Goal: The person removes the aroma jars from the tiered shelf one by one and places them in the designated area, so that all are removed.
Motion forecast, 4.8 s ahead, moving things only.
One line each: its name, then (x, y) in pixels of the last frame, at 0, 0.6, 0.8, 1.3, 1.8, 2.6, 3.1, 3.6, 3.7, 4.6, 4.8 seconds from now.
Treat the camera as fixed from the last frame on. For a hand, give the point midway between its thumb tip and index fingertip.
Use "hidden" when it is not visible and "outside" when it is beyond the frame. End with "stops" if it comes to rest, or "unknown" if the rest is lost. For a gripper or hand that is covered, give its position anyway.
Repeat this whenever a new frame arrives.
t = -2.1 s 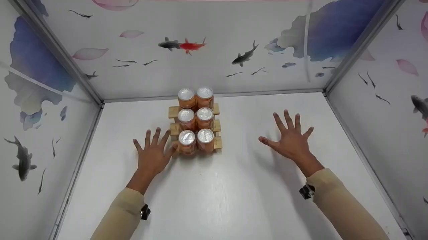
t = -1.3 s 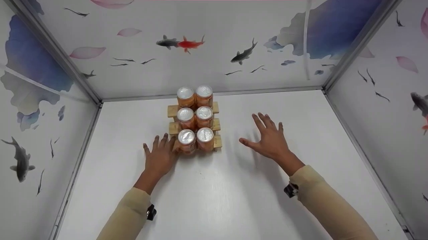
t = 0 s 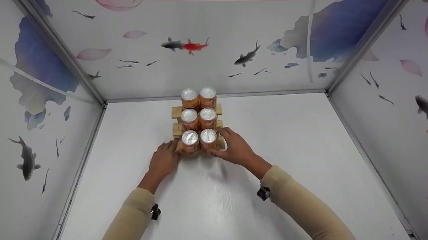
orange jar with silver lid: (209, 140) (208, 140) (209, 140) (212, 140) (221, 138) (241, 132) (247, 129) stops
right hand: (215, 140) (210, 138) (210, 138) (213, 139) (223, 138) (243, 131) (249, 127) stops

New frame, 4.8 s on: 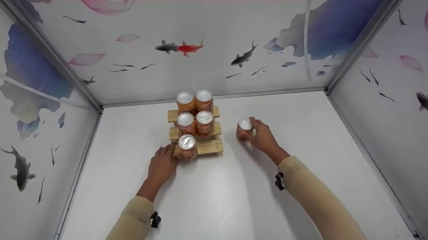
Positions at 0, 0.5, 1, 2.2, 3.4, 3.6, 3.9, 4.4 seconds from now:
right hand: (248, 126) (248, 126) (248, 126) (217, 139) (194, 145) (193, 146) stops

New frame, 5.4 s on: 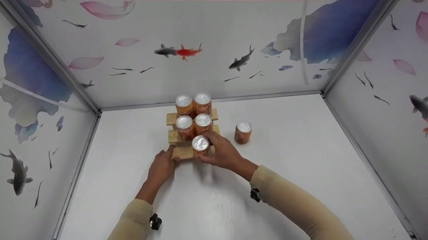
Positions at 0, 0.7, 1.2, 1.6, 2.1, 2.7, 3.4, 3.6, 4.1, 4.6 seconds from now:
orange jar with silver lid: (201, 147) (222, 144) (237, 142) (246, 141) (259, 139) (260, 132) stops
right hand: (203, 146) (225, 144) (239, 141) (249, 141) (262, 137) (263, 130) (262, 129) (262, 129) (263, 126) (256, 122)

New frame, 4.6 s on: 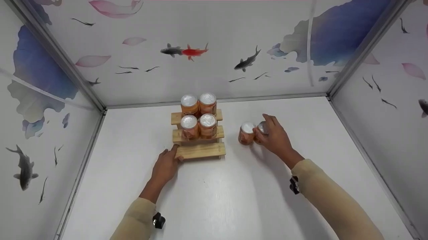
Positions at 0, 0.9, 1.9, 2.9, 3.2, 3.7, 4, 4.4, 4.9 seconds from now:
orange jar with silver lid: (208, 125) (208, 125) (208, 125) (208, 125) (208, 125) (208, 126) (212, 126) (223, 127) (236, 131)
right hand: (261, 123) (236, 126) (221, 127) (211, 124) (211, 123) (212, 124) (216, 125) (226, 125) (239, 129)

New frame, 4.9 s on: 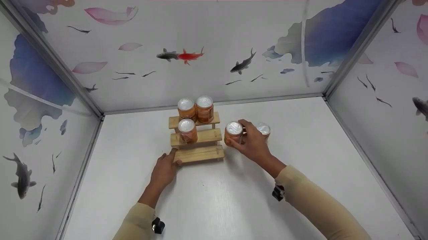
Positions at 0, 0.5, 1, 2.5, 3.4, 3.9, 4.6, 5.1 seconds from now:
orange jar with silver lid: (233, 133) (241, 140) (249, 145) stops
right hand: (236, 132) (244, 138) (251, 143) (250, 146) (240, 137) (228, 134) (213, 133) (202, 133)

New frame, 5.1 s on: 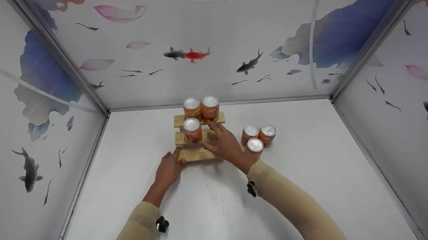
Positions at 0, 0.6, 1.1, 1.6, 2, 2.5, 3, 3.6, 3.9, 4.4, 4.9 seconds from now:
orange jar with silver lid: (193, 129) (193, 129) (192, 130) (192, 129) (192, 129) (192, 130) (197, 130) (210, 130) (218, 128) (229, 128) (239, 129)
right hand: (207, 133) (200, 132) (198, 130) (196, 129) (196, 129) (196, 129) (200, 128) (213, 129) (221, 128) (231, 128) (241, 129)

